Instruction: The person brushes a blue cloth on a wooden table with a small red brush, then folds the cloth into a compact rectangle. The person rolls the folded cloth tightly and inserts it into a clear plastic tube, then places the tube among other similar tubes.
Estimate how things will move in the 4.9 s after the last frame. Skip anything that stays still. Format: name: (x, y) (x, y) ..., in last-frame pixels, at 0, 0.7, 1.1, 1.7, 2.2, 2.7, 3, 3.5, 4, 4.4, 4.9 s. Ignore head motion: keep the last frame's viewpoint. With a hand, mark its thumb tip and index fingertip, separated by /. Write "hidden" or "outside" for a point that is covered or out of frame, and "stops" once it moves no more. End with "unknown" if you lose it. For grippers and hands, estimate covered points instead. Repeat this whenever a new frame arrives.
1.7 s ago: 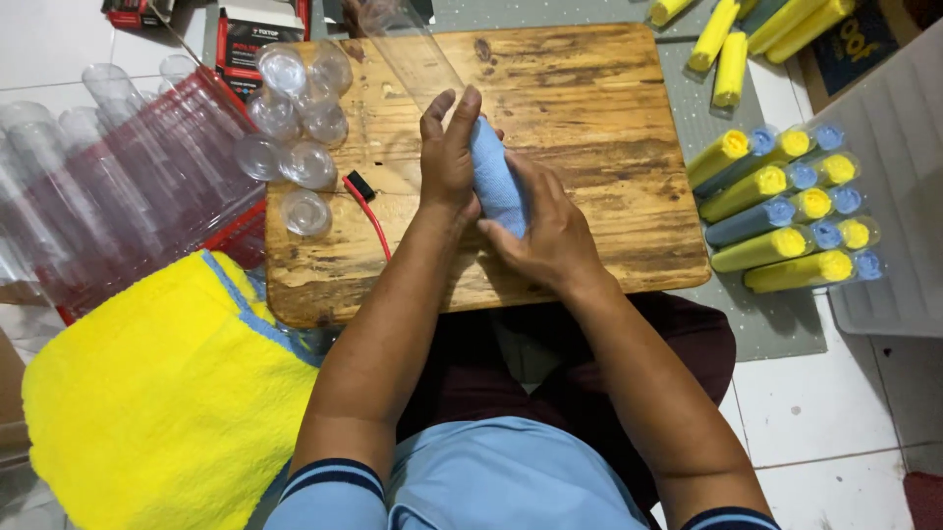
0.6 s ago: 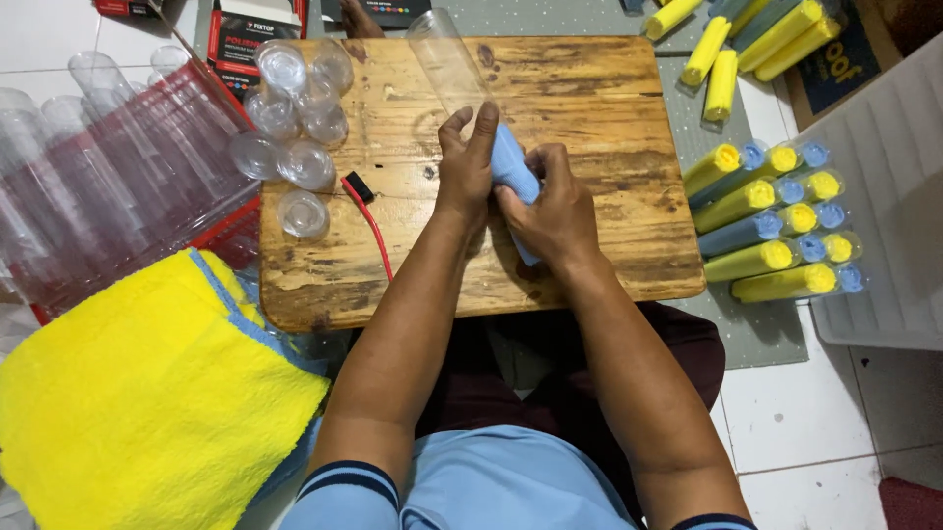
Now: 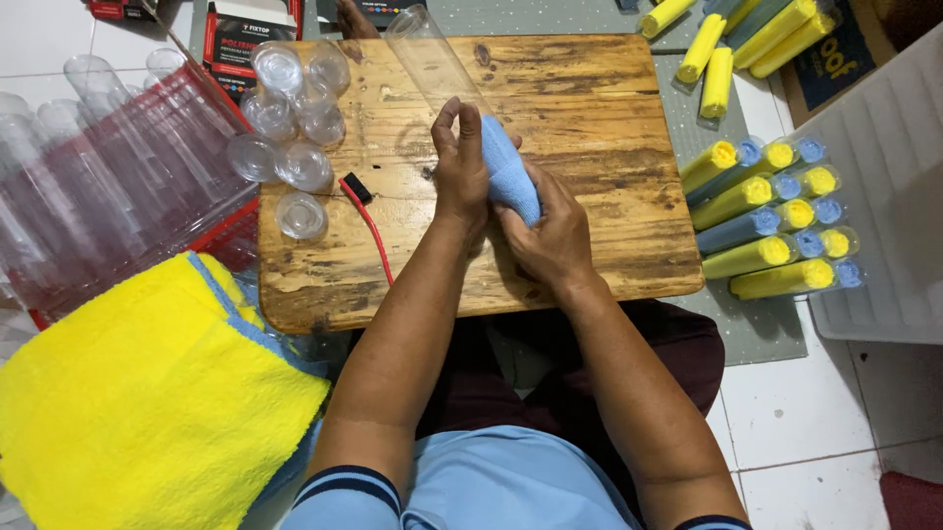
clear plastic tube: (443, 85) (447, 97) (449, 88) (449, 79) (455, 96) (464, 95) (469, 91) (467, 84) (467, 95) (466, 102) (472, 106)
left hand: (468, 101)/(459, 103) (481, 94)/(461, 110) (479, 101)/(469, 102) (470, 112)/(470, 99) (481, 107)/(471, 108) (494, 111)/(480, 113) (482, 113)/(485, 109) (466, 113)/(486, 99) (491, 120)/(488, 112) (495, 120)/(480, 120) (513, 118)/(492, 121)
right hand: (499, 205)/(514, 160) (514, 220)/(503, 171) (503, 218)/(540, 148) (505, 195)/(520, 161) (512, 208)/(522, 172) (508, 205)/(523, 178) (513, 205)/(547, 161) (515, 184)/(522, 170) (502, 206)/(540, 177) (508, 217)/(531, 188) (517, 203)/(530, 191)

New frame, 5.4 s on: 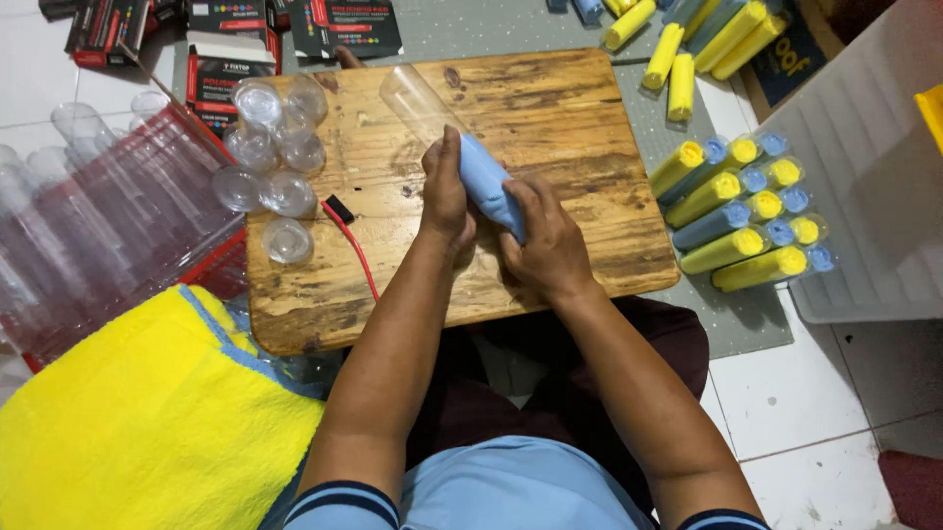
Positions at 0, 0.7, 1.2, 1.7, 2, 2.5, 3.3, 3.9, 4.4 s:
rolled blue cloth: (491, 187) (490, 181) (488, 179) (483, 187) (477, 180) (478, 179) (479, 184) (462, 180) (477, 178)
clear plastic tube: (441, 130) (426, 128) (433, 124) (431, 118) (419, 115) (419, 113) (415, 112) (406, 113) (436, 112)
left hand: (454, 122)/(457, 136) (447, 124)/(451, 134) (459, 126)/(460, 140) (469, 130)/(469, 141) (447, 122)/(455, 138) (443, 127)/(471, 137) (440, 141)/(462, 131) (426, 137)/(453, 133) (460, 139)/(482, 144)
right hand: (506, 231)/(505, 181) (503, 216)/(502, 190) (506, 200)/(508, 187) (511, 194)/(509, 184) (471, 230)/(499, 181) (489, 222)/(501, 200) (510, 208)/(516, 197) (488, 220)/(486, 197) (496, 210)/(502, 193)

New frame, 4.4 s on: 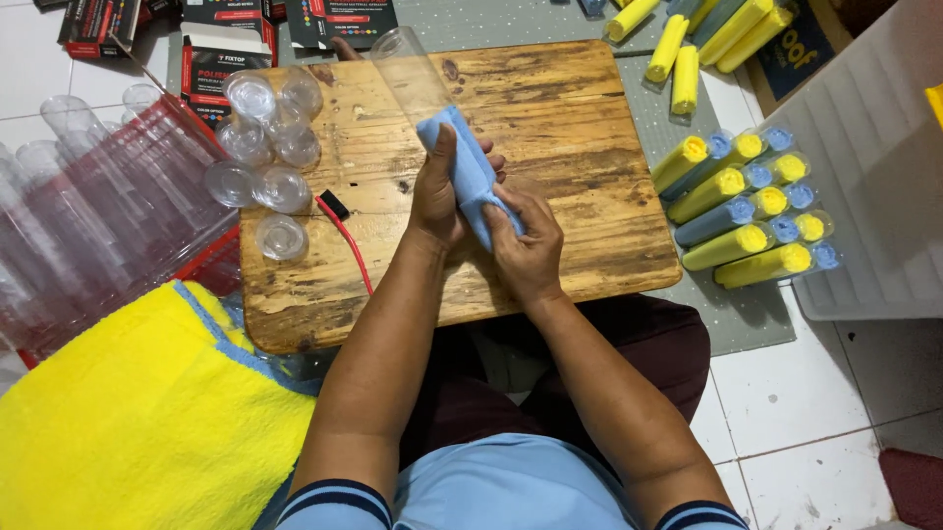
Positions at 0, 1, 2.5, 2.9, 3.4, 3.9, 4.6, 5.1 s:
rolled blue cloth: (470, 174) (456, 171) (463, 170) (465, 166) (461, 167) (457, 159) stops
clear plastic tube: (427, 106) (405, 113) (420, 121) (428, 130) (426, 126) (427, 128) (439, 132) (443, 135)
left hand: (451, 134)/(475, 139) (413, 119)/(460, 130) (439, 126)/(440, 127) (439, 122)/(440, 129) (431, 126)/(437, 128) (438, 125)/(439, 128) (436, 117)/(445, 131) (444, 125)/(454, 134)
right hand: (489, 207)/(495, 189) (465, 221)/(487, 185) (478, 224)/(505, 191) (475, 212)/(504, 183) (486, 213)/(503, 190) (487, 198)/(500, 182) stops

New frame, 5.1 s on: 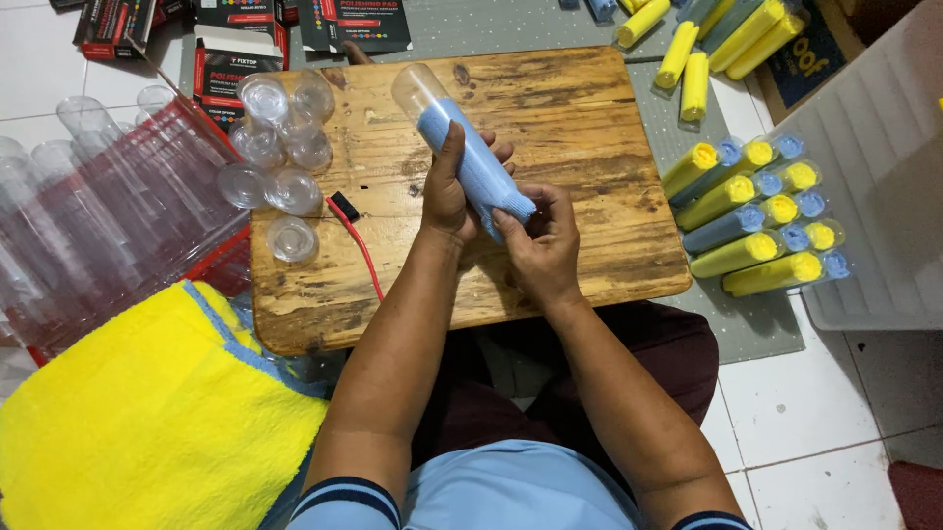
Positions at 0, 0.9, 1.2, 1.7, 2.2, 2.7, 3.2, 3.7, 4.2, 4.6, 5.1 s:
rolled blue cloth: (471, 162) (474, 161) (471, 159) (468, 159) (462, 150) (481, 156) (483, 142) (495, 150) (485, 153) (486, 149) (491, 146)
clear plastic tube: (455, 140) (463, 149) (459, 145) (455, 143) (455, 141) (478, 146) (483, 141) (495, 150) stops
left hand: (457, 130)/(466, 138) (462, 125)/(484, 149) (445, 120)/(492, 144) (449, 124)/(479, 139) (450, 128)/(481, 145) (467, 128)/(513, 153) (486, 139)/(512, 161) (460, 116)/(511, 129) (379, 216)/(333, 192) (310, 240)/(278, 221) (301, 227)/(303, 215)
right hand: (500, 210)/(523, 188) (504, 212)/(497, 198) (500, 218)/(504, 201) (511, 221)/(512, 207) (500, 211)/(501, 199) (505, 222)/(502, 184) (513, 201)/(509, 180) (536, 171)/(517, 145) (512, 105)/(541, 146) (502, 92)/(515, 125) (536, 115)/(551, 81)

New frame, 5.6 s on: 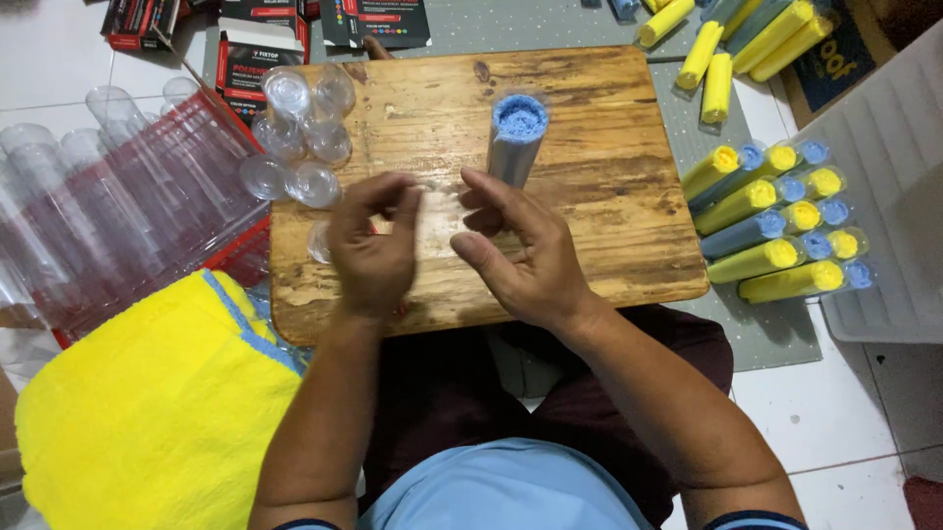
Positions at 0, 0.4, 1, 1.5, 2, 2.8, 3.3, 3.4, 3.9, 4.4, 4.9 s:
rolled blue cloth: (514, 144) (514, 144) (519, 144) (515, 144) (518, 145) (519, 140) (516, 140) (516, 139) (516, 141) (519, 144) (543, 144)
clear plastic tube: (514, 147) (514, 147) (518, 148) (514, 148) (517, 149) (518, 144) (514, 145) (515, 144) (514, 145) (517, 148) (541, 149)
clear round plastic lid: (427, 199) (597, 79) (526, 108) (522, 104) (528, 102) (522, 110) (516, 115) (516, 114) (516, 113) (521, 120) (545, 123)
left hand: (417, 188)/(403, 178) (486, 122)/(473, 63) (496, 114)/(518, 63) (494, 115)/(508, 72) (500, 116)/(522, 72) (502, 103)/(522, 81) (503, 97)/(523, 79) (503, 84)/(525, 83) (507, 83)/(517, 75) (507, 87)/(521, 86) (540, 113)/(543, 88)
right hand: (455, 241)/(465, 171) (593, 80)/(599, 49) (523, 145)/(525, 94) (520, 136)/(518, 90) (526, 134)/(519, 95) (516, 165)/(524, 83) (509, 166)/(517, 87) (507, 164)/(517, 91) (510, 165)/(523, 83) (510, 168)/(521, 93) (543, 162)/(551, 96)

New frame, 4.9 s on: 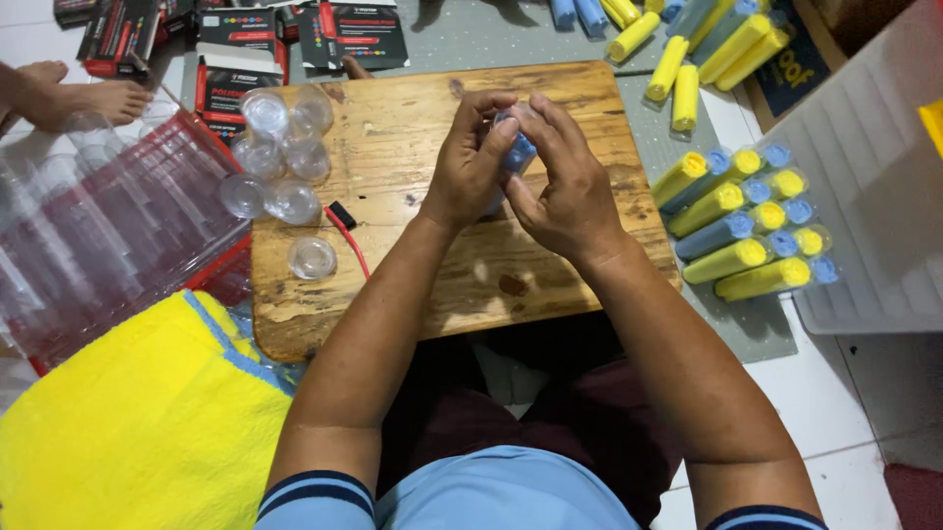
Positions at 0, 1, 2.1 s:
rolled blue cloth: (513, 156) (787, 205) (699, 199)
clear plastic tube: (511, 160) (782, 207) (697, 202)
clear round plastic lid: (513, 135) (800, 197) (702, 196)
left hand: (509, 127)/(511, 104) (776, 199)/(766, 185) (683, 215)/(680, 204)
right hand: (515, 173)/(518, 110) (774, 211)/(806, 164) (693, 218)/(710, 196)

